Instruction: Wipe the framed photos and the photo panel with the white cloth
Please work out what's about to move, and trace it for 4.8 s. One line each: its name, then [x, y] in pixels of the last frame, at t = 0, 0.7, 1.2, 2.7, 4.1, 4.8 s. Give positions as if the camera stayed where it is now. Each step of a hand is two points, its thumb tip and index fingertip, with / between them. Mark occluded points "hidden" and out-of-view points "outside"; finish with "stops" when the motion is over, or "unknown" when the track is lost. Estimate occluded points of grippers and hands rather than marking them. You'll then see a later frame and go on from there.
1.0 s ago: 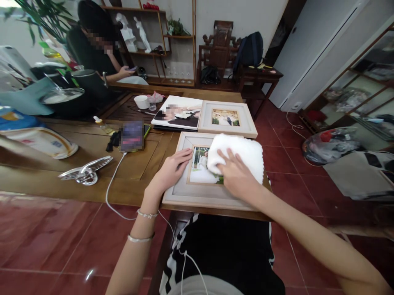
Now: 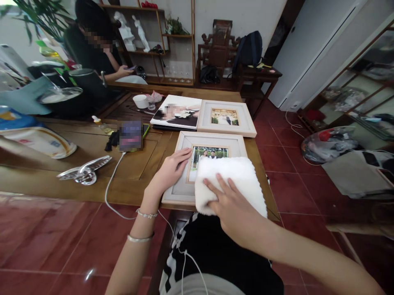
white fluffy cloth: [229, 187] [230, 154] [224, 190] [221, 144] [251, 138] [211, 136]
right hand: [221, 211]/[206, 206] [222, 171]/[211, 167] [217, 218]/[201, 211] [209, 159]/[200, 152] [256, 138]/[251, 143] [211, 146]/[201, 151]

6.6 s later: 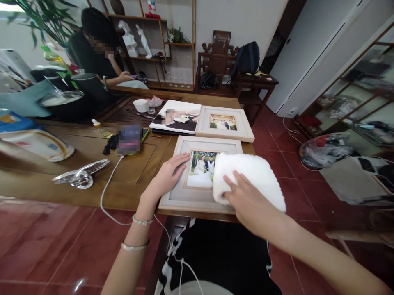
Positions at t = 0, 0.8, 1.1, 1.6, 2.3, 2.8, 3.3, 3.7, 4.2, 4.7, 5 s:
white fluffy cloth: [247, 182] [233, 146] [237, 178] [230, 173] [231, 176] [228, 166] [220, 160] [221, 205] [221, 140] [227, 194] [231, 175]
right hand: [235, 204]/[224, 195] [224, 160]/[213, 152] [228, 197]/[214, 191] [222, 194]/[211, 187] [222, 195]/[210, 191] [218, 183]/[205, 174] [213, 177]/[200, 173] [215, 233]/[197, 225] [214, 156]/[202, 148] [218, 220]/[203, 214] [225, 193]/[209, 186]

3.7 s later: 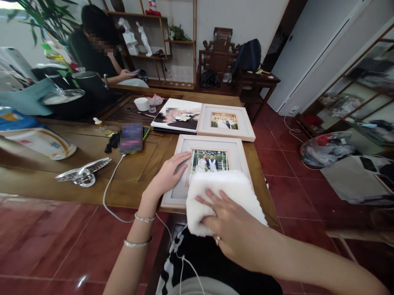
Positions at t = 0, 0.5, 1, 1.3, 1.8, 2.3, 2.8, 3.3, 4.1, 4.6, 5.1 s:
white fluffy cloth: [223, 203] [222, 138] [228, 192] [233, 173] [208, 144] [212, 186] [256, 183] [209, 125] [243, 165] [237, 180] [234, 145]
left hand: [188, 164]/[194, 155] [188, 164]/[194, 155] [185, 162]/[192, 155] [185, 163]/[192, 155] [183, 159]/[189, 147] [185, 160]/[191, 152] [187, 163]/[193, 156] stops
right hand: [217, 231]/[199, 223] [215, 154]/[203, 147] [220, 218]/[204, 212] [226, 191]/[210, 184] [196, 161]/[188, 158] [203, 214]/[193, 209] [261, 206]/[243, 213] [222, 147]/[204, 145] [249, 179]/[234, 182] [250, 204]/[223, 200] [236, 160]/[220, 157]

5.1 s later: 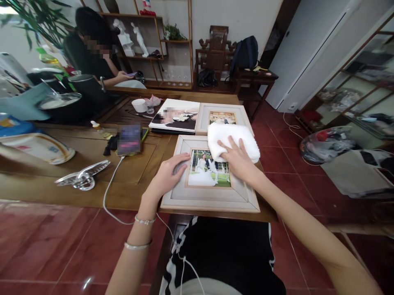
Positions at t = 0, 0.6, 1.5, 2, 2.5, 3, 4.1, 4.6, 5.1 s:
white fluffy cloth: [233, 143] [229, 191] [220, 194] [221, 156] [202, 163] [256, 184] [259, 200] [261, 197] [261, 197]
framed wedding photo with green garden background: [209, 169] [209, 169] [209, 169] [209, 169] [209, 169] [209, 169] [209, 92] [243, 107] [266, 106]
left hand: [188, 164]/[193, 157] [188, 165]/[193, 157] [185, 161]/[193, 158] [186, 163]/[193, 157] [178, 157]/[179, 141] [182, 161]/[171, 145] [171, 106]/[175, 99] [212, 104]/[216, 105] [211, 125]/[208, 126]
right hand: [236, 158]/[220, 156] [227, 216]/[208, 208] [216, 226]/[199, 215] [219, 176]/[202, 167] [199, 183]/[188, 184] [273, 207]/[258, 220] [262, 207]/[264, 213] [277, 124]/[276, 116] [299, 128]/[301, 120]

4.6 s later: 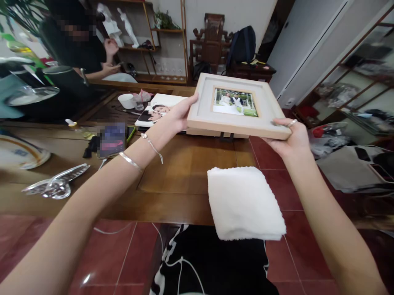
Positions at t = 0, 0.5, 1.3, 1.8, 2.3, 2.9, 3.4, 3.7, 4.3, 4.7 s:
framed wedding photo with green garden background: [235, 103] [261, 102] [298, 74] [243, 103] [225, 118] [220, 117] [215, 116] stops
framed wedding photo with golden background: [217, 131] [216, 117] [238, 102] [187, 169] [178, 183] [178, 182] [177, 181] [177, 181] [176, 181] [172, 176]
left hand: [201, 100]/[206, 101] [202, 123]/[200, 124] [197, 116]/[199, 109] [129, 200]/[130, 185] [125, 217]/[130, 194] [129, 218]/[134, 194] [129, 216]/[135, 195] [129, 217]/[135, 195] [127, 217]/[126, 199] [127, 215]/[119, 210]
right hand: [273, 122]/[272, 113] [296, 127]/[299, 117] [362, 106]/[371, 88] [280, 120]/[277, 110] [250, 127]/[249, 122] unknown

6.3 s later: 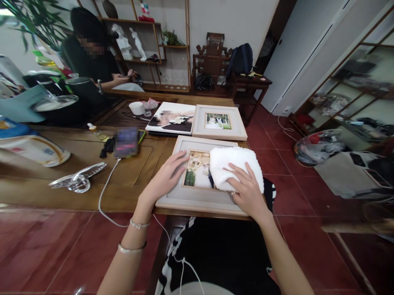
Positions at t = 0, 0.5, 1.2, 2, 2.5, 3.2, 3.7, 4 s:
white fluffy cloth: [236, 169] [256, 132] [230, 146] [233, 165] [233, 173] [234, 148] [231, 151] [233, 170]
right hand: [238, 190]/[224, 185] [258, 157]/[249, 145] [228, 162]/[218, 154] [236, 182]/[220, 176] [239, 196]/[222, 187] [222, 161]/[217, 155] [223, 166]/[216, 169] [232, 190]/[221, 194]

